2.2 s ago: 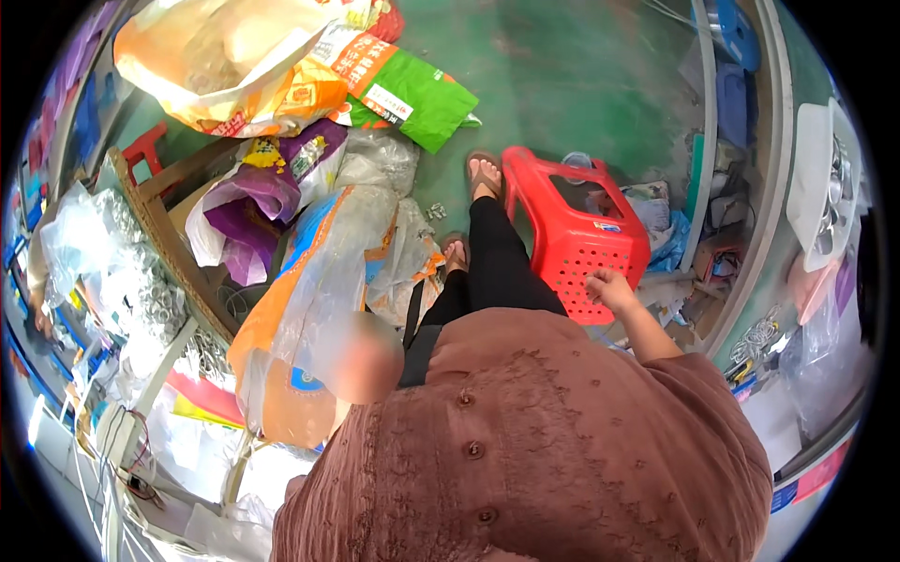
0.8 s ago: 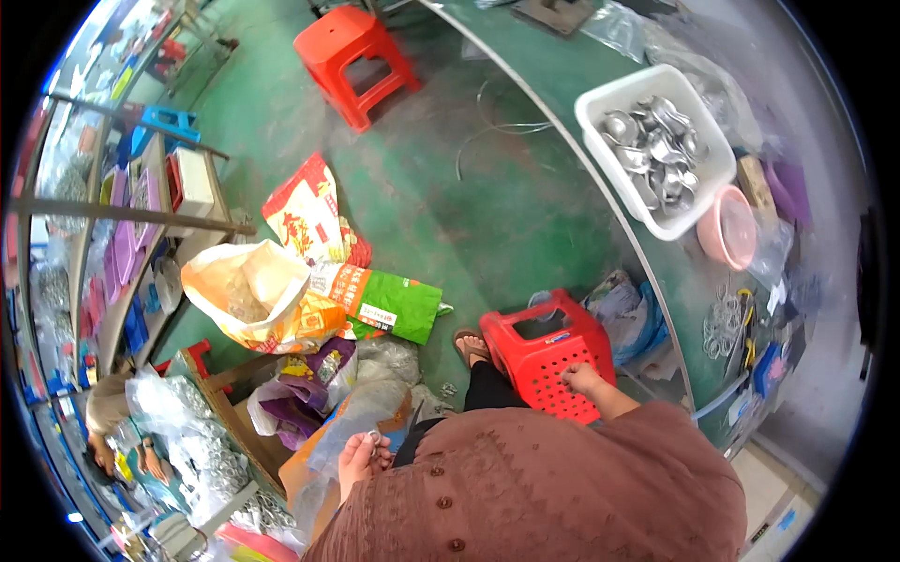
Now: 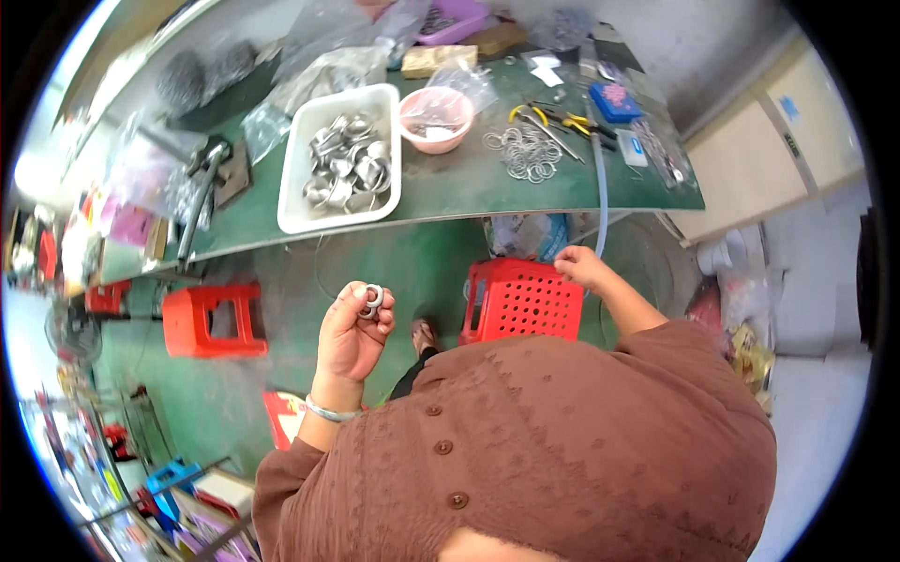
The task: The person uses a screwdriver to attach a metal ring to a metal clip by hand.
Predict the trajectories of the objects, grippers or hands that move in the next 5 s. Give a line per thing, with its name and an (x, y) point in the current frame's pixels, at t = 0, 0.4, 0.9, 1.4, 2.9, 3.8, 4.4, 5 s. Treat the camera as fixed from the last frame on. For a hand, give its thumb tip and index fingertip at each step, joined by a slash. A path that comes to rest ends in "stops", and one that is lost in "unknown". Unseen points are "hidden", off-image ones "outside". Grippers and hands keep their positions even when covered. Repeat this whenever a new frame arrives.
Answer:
small silver metal ring: (370, 301) (341, 266) (411, 303) hidden hidden (559, 209) (570, 205) (568, 191)
pen-shaped rotary tool with hose: (589, 110) (589, 110) (609, 118) (685, 122) (674, 134) (642, 133) (665, 155) (648, 131)
left hand: (361, 290)/(367, 294) (344, 262)/(351, 255) (410, 288)/(416, 279) (571, 170)/(568, 174) (611, 147)/(615, 162) (569, 190)/(579, 192) (564, 199)/(572, 177) (553, 189)/(558, 172)
right hand: (556, 265)/(555, 264) (578, 242)/(582, 242) (585, 157)/(598, 158) (627, 192)/(620, 183) (595, 203)/(590, 217) (584, 220)/(585, 220) (584, 214)/(581, 212) (579, 197)/(576, 200)

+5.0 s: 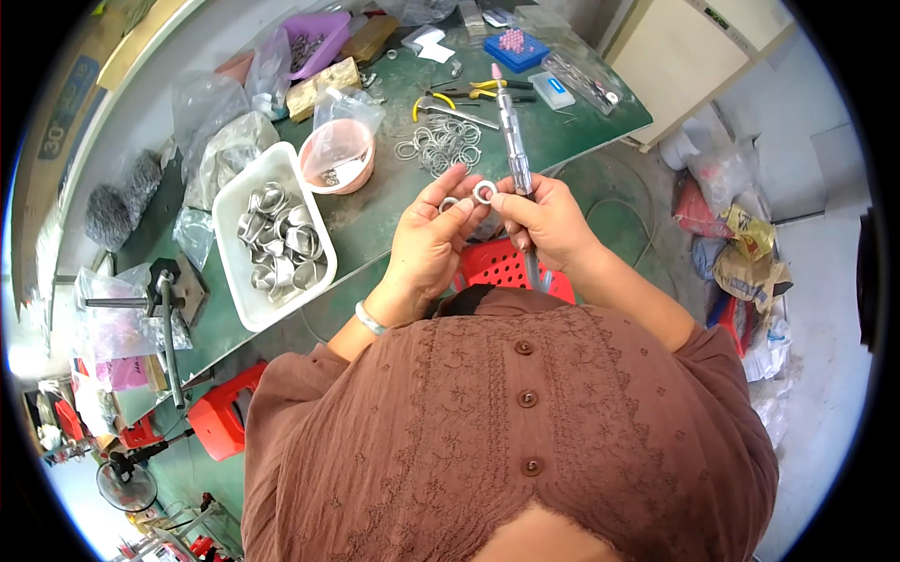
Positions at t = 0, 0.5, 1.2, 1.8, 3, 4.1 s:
small silver metal ring: (484, 192) (467, 202) (474, 199) (452, 216) hidden (407, 245)
pen-shaped rotary tool with hose: (515, 148) (491, 150) (498, 148) (475, 181) (452, 233) (434, 233)
left hand: (466, 200)/(467, 173) (460, 198)/(465, 203) (472, 213)/(476, 218) (451, 222)/(455, 226) (426, 261)/(422, 250) (413, 253)/(413, 258)
right hand: (498, 196)/(497, 198) (481, 205)/(480, 207) (489, 190)/(490, 200) (463, 216)/(467, 221) (473, 242)/(470, 236) (459, 232)/(453, 223)

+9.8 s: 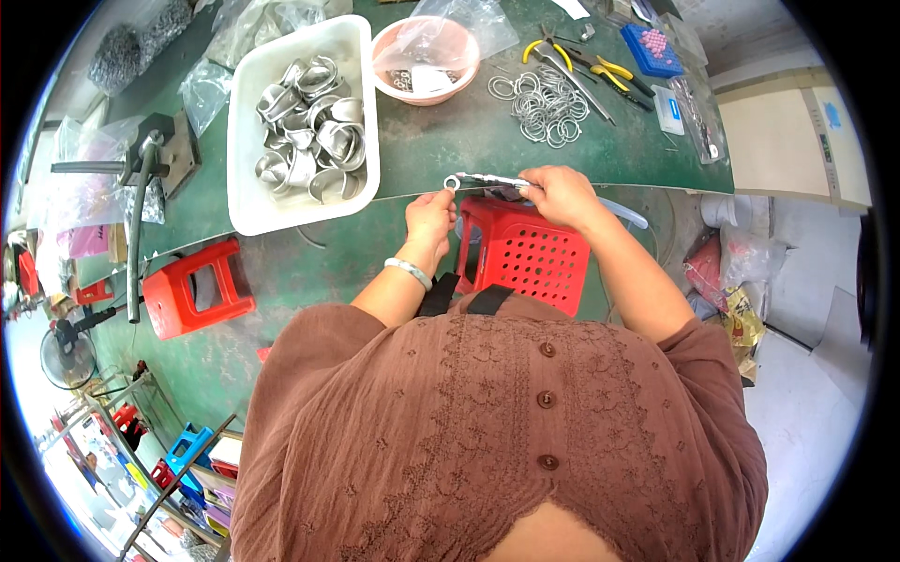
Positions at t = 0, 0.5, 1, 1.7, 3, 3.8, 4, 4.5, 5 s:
small silver metal ring: (451, 183) (449, 186) (444, 187) (446, 187) (446, 186) (446, 186) (446, 186) (445, 187) (507, 176)
pen-shaped rotary tool with hose: (499, 180) (499, 184) (498, 190) (493, 191) (491, 192) (492, 193) (492, 192) (494, 186) (566, 145)
right hand: (525, 190)/(522, 181) (524, 196)/(522, 189) (525, 202)/(523, 191) (515, 201)/(514, 193) (515, 201)/(514, 193) (514, 202)/(514, 195) (514, 202)/(514, 193) (518, 197)/(518, 193) (547, 188)/(547, 192)

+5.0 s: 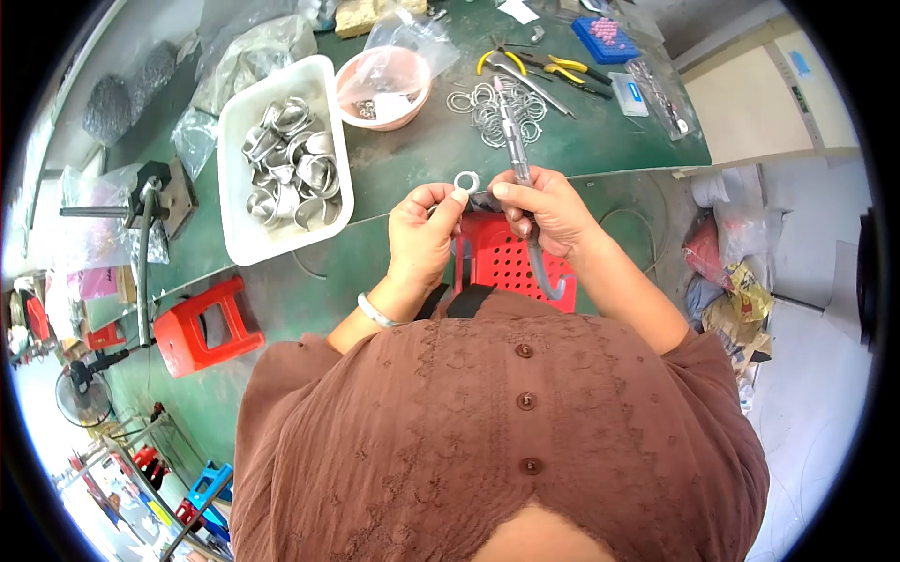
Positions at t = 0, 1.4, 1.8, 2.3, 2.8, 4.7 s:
small silver metal ring: (465, 183) (526, 188) (517, 173) (500, 159) (497, 159) hidden
pen-shaped rotary tool with hose: (513, 143) (570, 148) (564, 168) (553, 193) (547, 193) (545, 189)
left hand: (464, 196)/(461, 196) (520, 204)/(514, 206) (519, 191)/(511, 192) (498, 167)/(494, 171) (496, 166)/(489, 171) unknown
right hand: (500, 187)/(503, 191) (549, 194)/(546, 199) (579, 213)/(563, 204) (580, 225)/(574, 200) (572, 222)/(569, 198) (572, 220)/(568, 199)

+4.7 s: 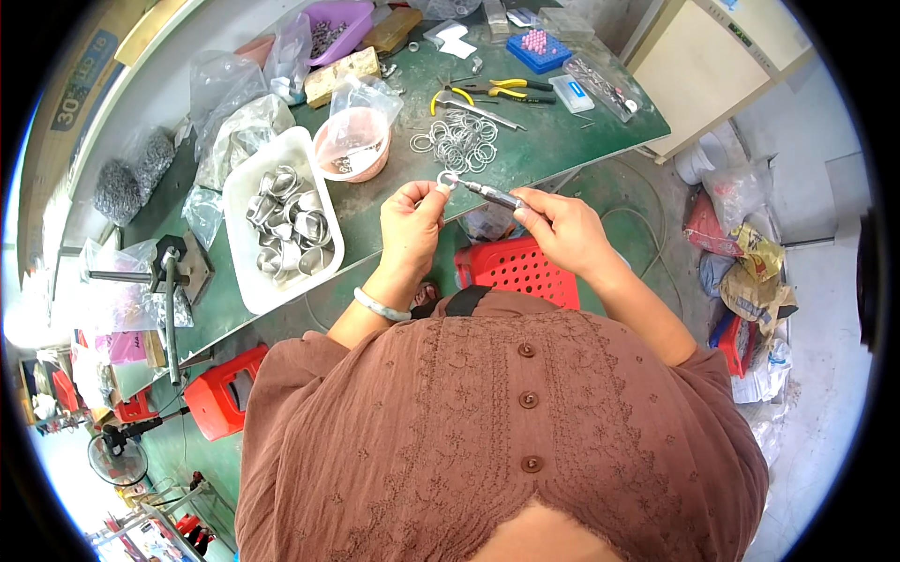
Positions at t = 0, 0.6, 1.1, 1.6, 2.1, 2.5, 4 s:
pen-shaped rotary tool with hose: (492, 194) (494, 193) (494, 192) (494, 192) (493, 192) (494, 193) (499, 177)

